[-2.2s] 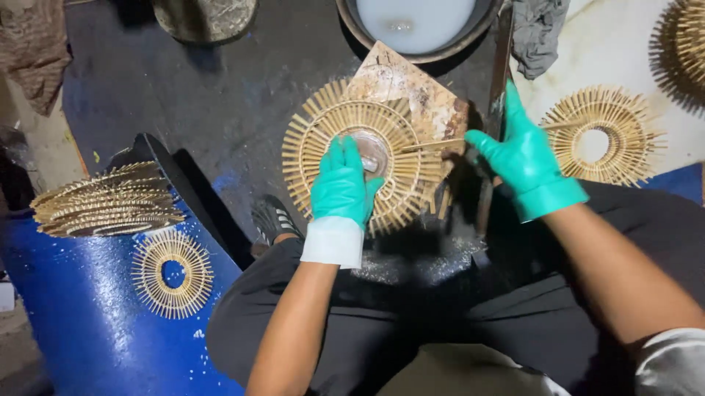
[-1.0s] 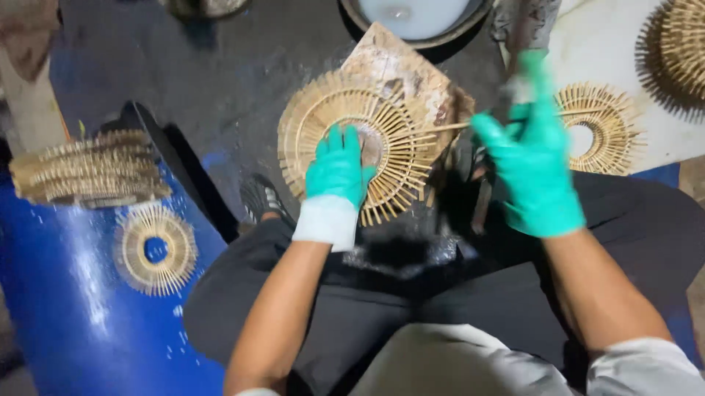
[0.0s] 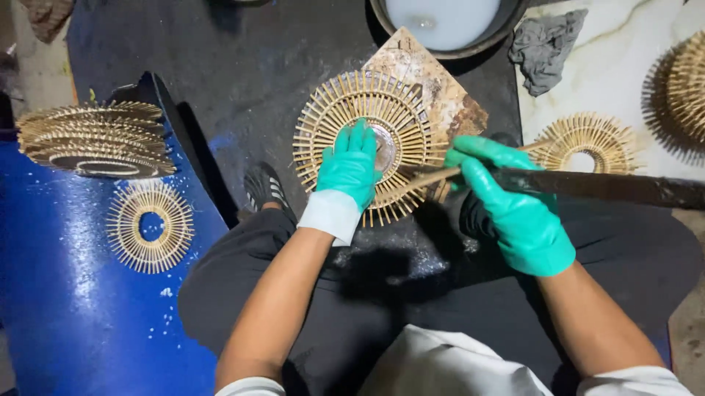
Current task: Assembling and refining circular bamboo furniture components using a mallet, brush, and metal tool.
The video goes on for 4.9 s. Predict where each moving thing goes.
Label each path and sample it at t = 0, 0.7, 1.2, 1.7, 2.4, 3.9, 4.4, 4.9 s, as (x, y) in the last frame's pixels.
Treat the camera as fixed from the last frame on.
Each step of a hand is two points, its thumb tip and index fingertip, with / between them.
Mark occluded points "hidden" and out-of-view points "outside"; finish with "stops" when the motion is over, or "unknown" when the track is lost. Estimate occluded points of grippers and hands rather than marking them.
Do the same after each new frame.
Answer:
spoked bamboo ring on round metal hub: (369, 146) (369, 148) (373, 148) (377, 162) (379, 155) (380, 148) (370, 146) (375, 159)
long dark metal blade: (562, 184) (493, 101) (452, 114) stops
thin bamboo stick: (460, 169) (462, 114) hidden hidden (483, 188) stops
left hand: (378, 176)/(367, 132) (374, 160)/(368, 134) (374, 159)/(362, 148) (390, 161)/(345, 112) (350, 149)/(321, 117) (337, 159)/(317, 138) (314, 139)/(287, 116) (324, 182)/(299, 168)
right hand: (461, 170)/(455, 146) (469, 104)/(475, 127) (444, 131)/(457, 123) (387, 114)/(410, 120) (424, 111)/(448, 123) (425, 70)/(444, 79) (439, 125)/(454, 148) (426, 119)/(435, 122)

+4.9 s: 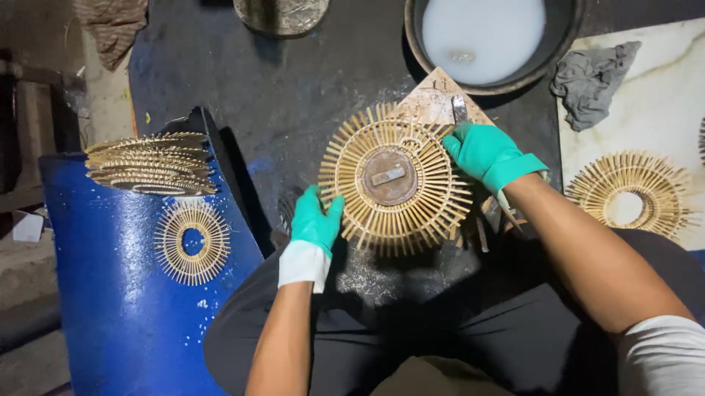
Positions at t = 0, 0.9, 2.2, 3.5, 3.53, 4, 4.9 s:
spoked bamboo ring on round metal hub: (392, 178) (393, 203) (392, 193) (403, 184) (403, 185) (390, 184) (388, 178)
left hand: (340, 200)/(316, 184) (387, 146)/(388, 144) (317, 174)/(315, 156) (327, 144)/(334, 134) (328, 143)/(334, 133) (333, 166)/(338, 155) (315, 183)/(313, 167)
right hand: (446, 139)/(456, 142) (408, 149)/(428, 154) (460, 149)/(483, 161) (482, 114)/(498, 151) (480, 122)/(496, 158) (434, 144)/(458, 158) (468, 109)/(480, 131)

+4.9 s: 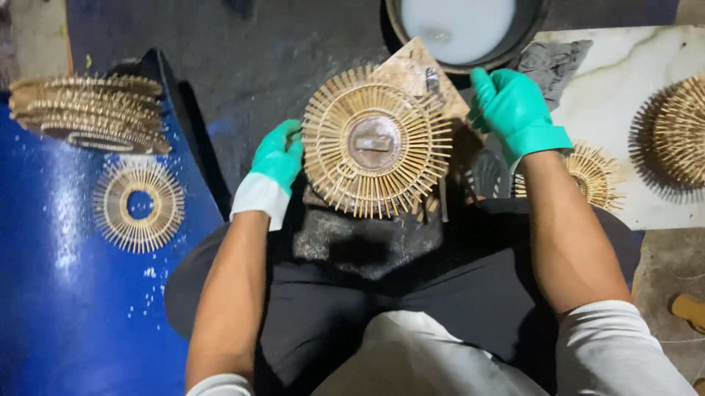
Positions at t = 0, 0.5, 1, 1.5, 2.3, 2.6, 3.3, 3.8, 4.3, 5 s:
spoked bamboo ring on round metal hub: (377, 143) (391, 127) (395, 128) (394, 123) (377, 111) (382, 115) (395, 125) (428, 159) (428, 159) (424, 142)
long dark metal blade: (438, 143) (438, 143) (438, 143) (438, 143) (438, 143) (438, 143) (501, 130) (495, 195) (562, 154) (585, 137)
thin bamboo stick: (484, 186) (484, 186) (484, 186) (484, 186) (484, 186) (484, 186) (476, 199) (468, 213) (464, 160) (518, 144)
left hand: (300, 141)/(299, 124) (377, 159)/(347, 98) (337, 141)/(317, 104) (313, 135)/(308, 115) (375, 144)/(328, 97) (373, 143)/(342, 97) (373, 145)/(359, 102) (401, 106)/(399, 107) (407, 117)/(410, 109) (421, 137)/(415, 99)
right hand: (473, 73)/(478, 99) (426, 142)/(441, 151) (471, 89)/(474, 125) (522, 54)/(520, 88) (393, 80)/(418, 84) (470, 63)/(491, 68) (463, 127)/(459, 136) (456, 187)/(444, 207) (480, 151)/(489, 148) (477, 136)/(490, 131)

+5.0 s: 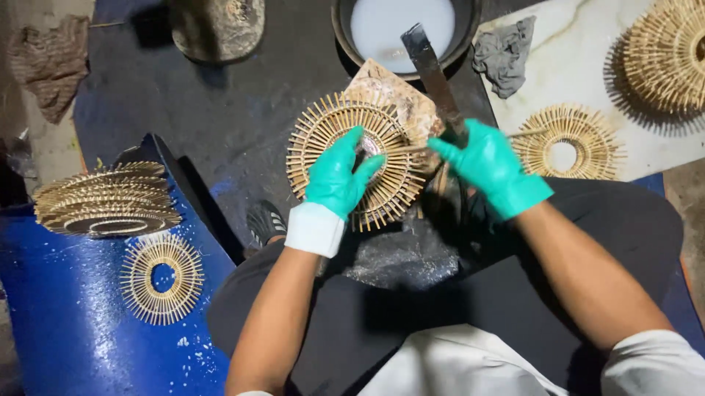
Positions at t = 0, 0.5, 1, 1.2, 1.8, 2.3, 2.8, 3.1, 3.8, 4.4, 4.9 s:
long dark metal blade: (452, 119) (445, 129) (469, 124) (516, 164) (501, 183) (513, 144) (446, 119) (447, 122) (442, 127) (496, 132) (475, 92)
thin bamboo stick: (468, 141) (466, 154) (457, 144) (461, 154) (430, 180) (435, 175) (458, 157) (458, 161) (457, 166) (428, 155) (470, 138)
left hand: (380, 159)/(367, 129) (373, 183)/(346, 148) (369, 185)/(349, 151) (370, 185)/(351, 151) (371, 185)/(357, 154) (365, 188)/(360, 158) (371, 190)/(350, 145) (368, 192)/(350, 145) (369, 189)/(344, 147) (369, 190)/(347, 147) (368, 189)/(347, 153)
right hand: (431, 145)/(446, 137) (431, 155)/(448, 148) (445, 137)/(442, 141) (465, 160)/(452, 143) (429, 185)/(414, 175) (434, 171)/(428, 169) (428, 157)/(449, 154) (427, 161)/(447, 162) (426, 166)/(446, 166) (421, 157)/(416, 152) (445, 138)/(471, 133)

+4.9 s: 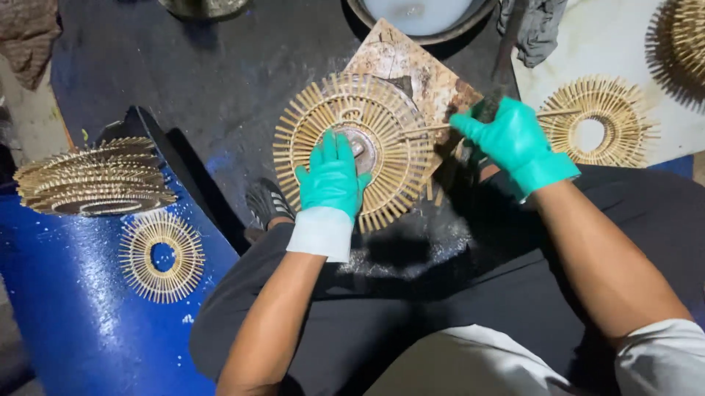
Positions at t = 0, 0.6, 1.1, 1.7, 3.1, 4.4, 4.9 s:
long dark metal blade: (498, 77) (465, 95) (465, 95) (451, 100) (461, 96) (552, 179) (517, 190)
thin bamboo stick: (485, 122) (468, 131) (471, 132) (468, 141) (472, 136) (453, 162) (439, 171)
left hand: (369, 179)/(345, 138) (362, 182)/(352, 138) (360, 181)/(346, 131) (356, 179)/(346, 131) (368, 176)/(343, 126) (363, 176)/(341, 134) (351, 176)/(345, 147)
right hand: (456, 122)/(486, 116) (436, 135)/(469, 124) (438, 136)/(471, 130) (428, 143)/(453, 134) (437, 135)/(464, 127) (454, 164)/(443, 149) (433, 180)/(421, 170)

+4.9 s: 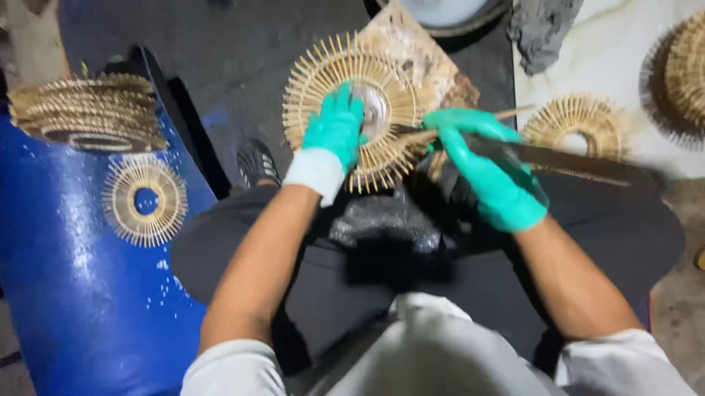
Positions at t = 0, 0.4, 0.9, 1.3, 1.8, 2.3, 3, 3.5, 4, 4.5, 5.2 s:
long dark metal blade: (523, 155) (530, 165) (534, 163) (543, 86) (473, 93) (517, 106) (471, 86) (475, 85) (470, 85) (462, 74) (471, 84)
thin bamboo stick: (452, 130) (438, 150) (458, 139) (504, 117) (475, 132) (451, 129) (474, 121) (477, 121) (474, 120) (474, 106) (453, 107)
left hand: (357, 139)/(356, 109) (359, 140)/(360, 109) (364, 144)/(365, 113) (368, 140)/(363, 108) (374, 144)/(365, 106) (374, 144)/(362, 106) (373, 147)/(356, 94) (371, 148)/(358, 97) (368, 151)/(363, 100) (372, 148)/(360, 104) (370, 147)/(366, 104)
right hand: (444, 137)/(434, 127) (436, 151)/(426, 141) (454, 149)/(444, 136) (476, 112)/(480, 116) (443, 126)/(455, 123) (436, 120)/(435, 120) (440, 118)/(455, 125) (443, 119)/(471, 116) (443, 119)/(468, 115) (438, 104)/(456, 96) (455, 91)/(455, 86)

